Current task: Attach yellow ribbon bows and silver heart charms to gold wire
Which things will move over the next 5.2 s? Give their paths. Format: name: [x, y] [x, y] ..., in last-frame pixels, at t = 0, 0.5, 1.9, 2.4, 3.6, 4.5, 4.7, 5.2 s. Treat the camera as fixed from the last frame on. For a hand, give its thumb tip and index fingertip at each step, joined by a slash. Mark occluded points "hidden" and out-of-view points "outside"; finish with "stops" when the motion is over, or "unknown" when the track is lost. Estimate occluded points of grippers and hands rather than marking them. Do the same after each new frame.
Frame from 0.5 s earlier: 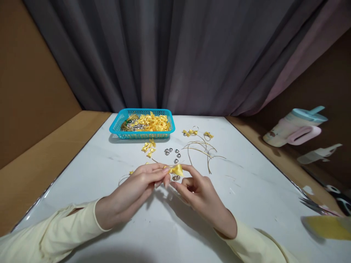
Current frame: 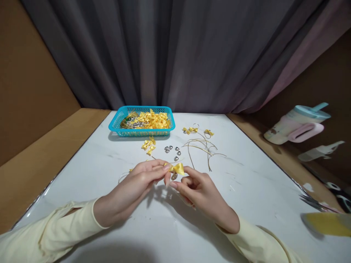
yellow ribbon bow on gold wire: [177, 169] [171, 161] [177, 169] [179, 169] [176, 160] [175, 161] stops
silver heart charm: [174, 176] [167, 165] [173, 175] [182, 176] [185, 177] [173, 181] [172, 169] [170, 180]
left hand: [172, 165]/[166, 181] [164, 155]/[163, 169] [170, 166]/[171, 171] [175, 168]/[175, 175] [170, 157]/[170, 166] [167, 168]/[170, 170] [167, 165]/[168, 168] [168, 163]/[168, 167]
right hand: [170, 183]/[170, 175] [189, 156]/[193, 154] [171, 198]/[180, 187] [184, 175]/[179, 182] [188, 181]/[184, 182] [177, 169]/[172, 173] [177, 169]/[172, 177] [178, 166]/[175, 173]

